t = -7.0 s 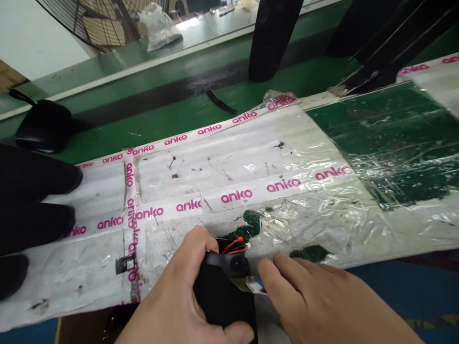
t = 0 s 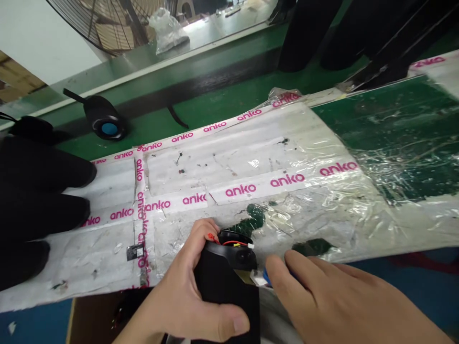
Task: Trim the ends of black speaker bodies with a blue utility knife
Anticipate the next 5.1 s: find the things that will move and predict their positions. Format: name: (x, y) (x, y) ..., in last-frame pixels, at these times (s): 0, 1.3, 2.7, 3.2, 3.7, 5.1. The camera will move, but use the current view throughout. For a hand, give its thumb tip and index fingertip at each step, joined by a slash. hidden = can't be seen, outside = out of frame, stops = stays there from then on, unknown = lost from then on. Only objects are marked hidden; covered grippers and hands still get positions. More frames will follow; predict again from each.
black speaker body with red wires: (228, 294) (227, 298) (210, 316) (220, 307) (222, 307) (236, 303)
blue utility knife: hidden (271, 271) (273, 301) (274, 289) (279, 287) (279, 284)
left hand: (253, 333)/(223, 247) (246, 317)/(223, 242) (238, 337)/(213, 257) (248, 323)/(227, 255) (254, 312)/(233, 252) (252, 305)/(246, 278)

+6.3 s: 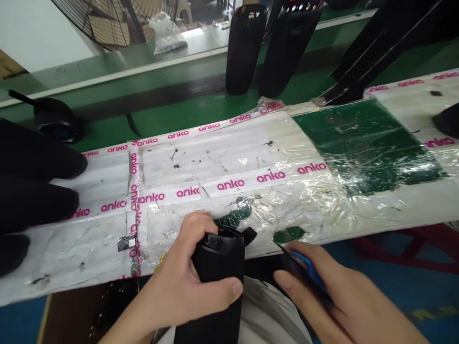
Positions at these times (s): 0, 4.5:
black speaker body with red wires: (214, 290) (215, 248)
left hand: (235, 281)/(219, 247) (225, 269)/(223, 225)

